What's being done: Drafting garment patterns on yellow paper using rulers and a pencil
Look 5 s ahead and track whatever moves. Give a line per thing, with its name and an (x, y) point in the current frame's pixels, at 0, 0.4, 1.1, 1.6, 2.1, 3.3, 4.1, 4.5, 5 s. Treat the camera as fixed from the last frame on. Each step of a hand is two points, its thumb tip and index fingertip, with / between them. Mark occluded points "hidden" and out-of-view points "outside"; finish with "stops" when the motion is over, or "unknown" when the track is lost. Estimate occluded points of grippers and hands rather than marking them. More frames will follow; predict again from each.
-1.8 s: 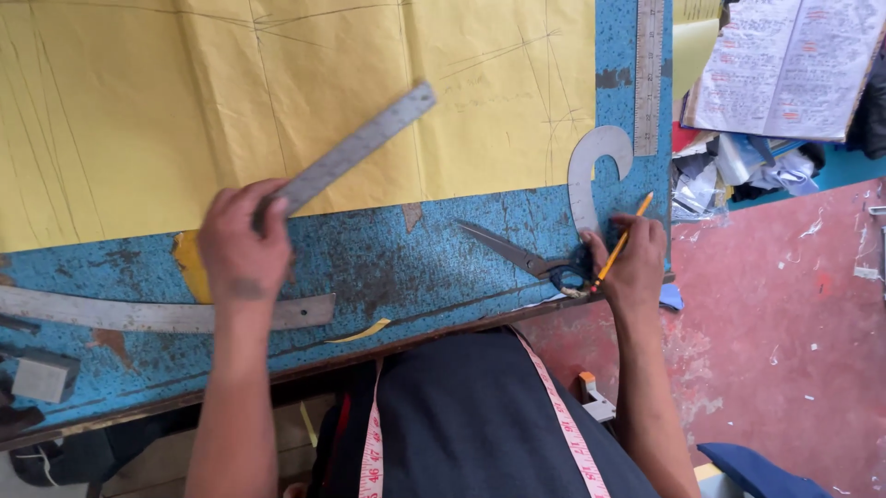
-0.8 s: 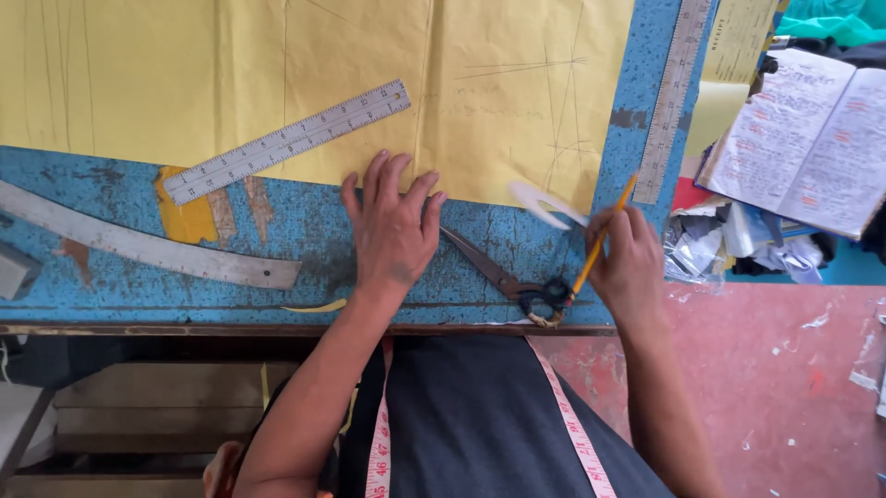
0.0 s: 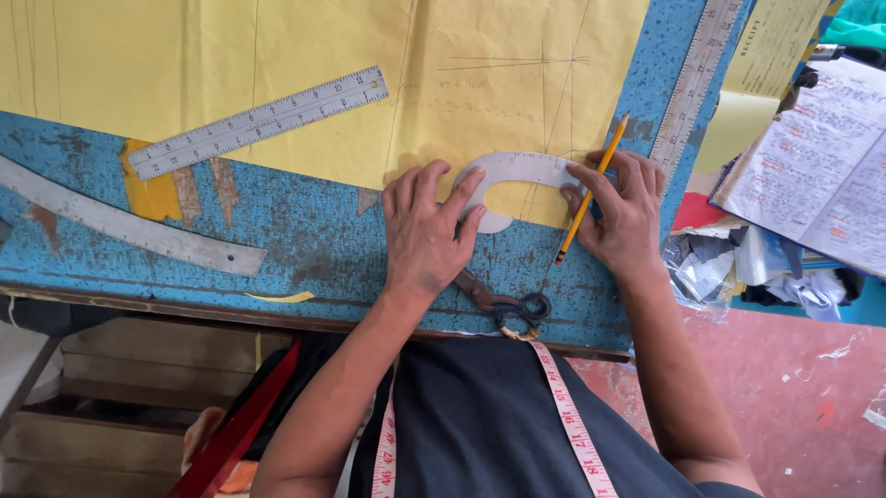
yellow pencil: (592, 190) (594, 189) (587, 154) (592, 216) (483, 213) (459, 225) (446, 218) (368, 291) (440, 290)
short straight metal ruler: (259, 123) (259, 123) (259, 123) (259, 123) (267, 122) (412, 148) (426, 177) (423, 175) (383, 168)
white French curve ruler: (515, 166) (524, 166) (501, 167) (521, 169) (456, 158) (526, 230) stops
left hand: (482, 208)/(479, 173) (520, 216)/(516, 174) (523, 215)/(522, 175) (511, 216)/(521, 174) (343, 144)/(321, 96) (370, 181)/(444, 132) (380, 217)/(457, 164) (381, 214)/(454, 160) (352, 212)/(368, 170)
right hand: (566, 186)/(571, 165) (568, 187)/(573, 164) (540, 150)/(518, 147) (573, 189)/(570, 169) (463, 203)/(472, 168) (460, 202)/(471, 176) (455, 190)/(465, 168) (368, 247)/(375, 226) (435, 270)/(444, 253)

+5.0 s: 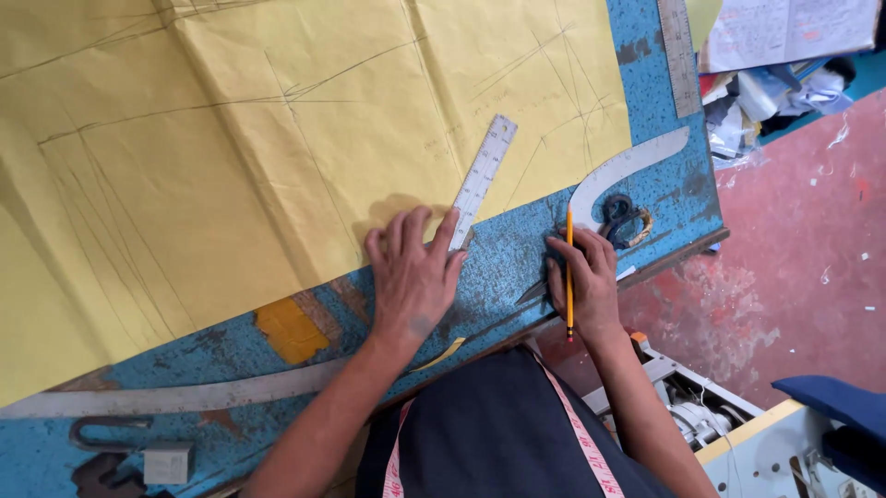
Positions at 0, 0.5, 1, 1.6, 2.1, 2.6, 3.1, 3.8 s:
yellow pencil: (569, 271) (580, 264) (586, 271) (574, 206) (565, 197) (560, 192) (546, 186) (520, 32)
short straight metal ruler: (465, 205) (458, 260) (447, 289) stops
large yellow pattern paper: (270, 131) (270, 131) (270, 131) (309, 131) (289, 151) (239, 152) (202, 160) (387, 80)
left hand: (463, 254)/(457, 213) (442, 284)/(452, 252) (399, 290)/(392, 260) (213, 328)/(127, 323) (177, 342)/(98, 363) (154, 311)/(73, 306) (125, 335)/(55, 328) (312, 200)/(240, 185)
right hand: (552, 259)/(552, 241) (564, 252)/(563, 233) (563, 257)/(569, 230) (544, 203)/(552, 172) (537, 193)/(542, 162) (535, 192)/(539, 156) (524, 195)/(521, 155) (497, 46)/(490, 28)

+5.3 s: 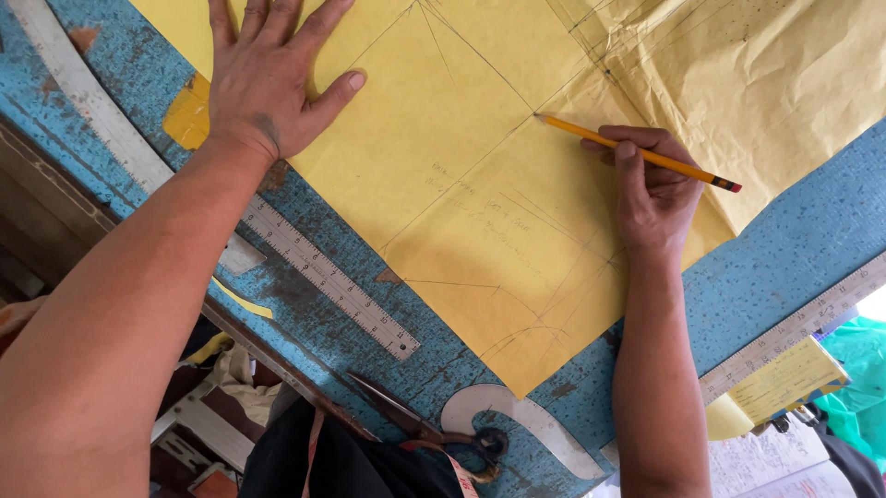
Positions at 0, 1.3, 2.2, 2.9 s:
yellow pencil: (638, 152) (617, 137) stops
left hand: (361, 74)/outside (342, 64)/outside stops
right hand: (623, 140)/(605, 133) (604, 123)/(587, 116) stops

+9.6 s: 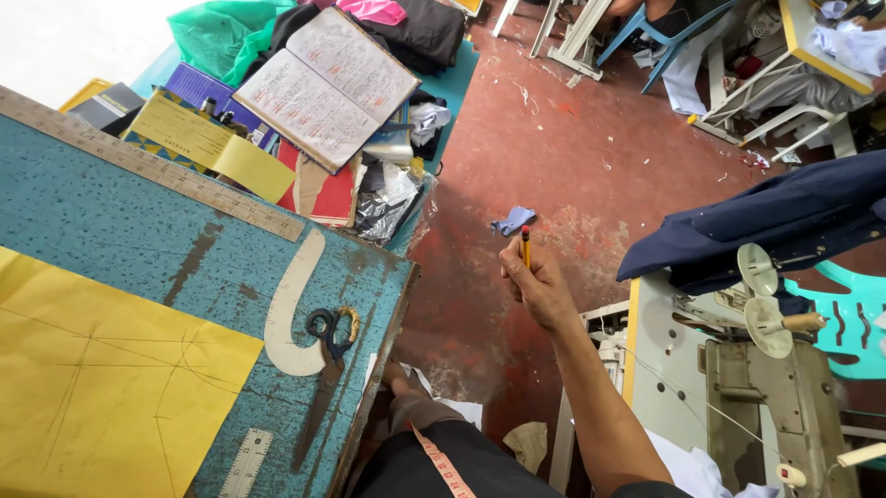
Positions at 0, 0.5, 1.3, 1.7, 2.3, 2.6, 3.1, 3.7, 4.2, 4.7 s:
yellow pencil: (526, 250) (495, 259) (371, 305) (142, 318) outside outside outside outside stops
right hand: (505, 251)/(504, 272) (480, 260)/(481, 275) (359, 278)/(368, 322) (142, 330)/(132, 333) outside outside outside outside outside outside

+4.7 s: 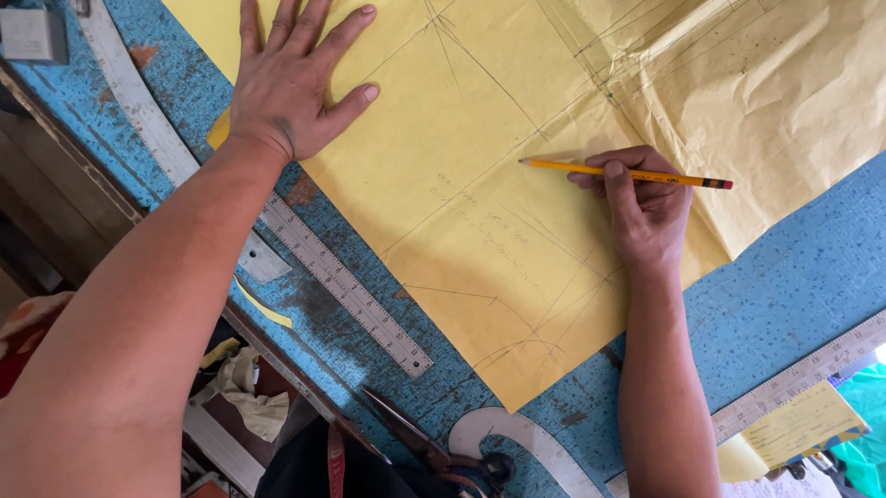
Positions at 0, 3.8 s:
yellow pencil: (626, 173) (497, 382)
right hand: (612, 161)/(594, 164) (478, 385)/(476, 371)

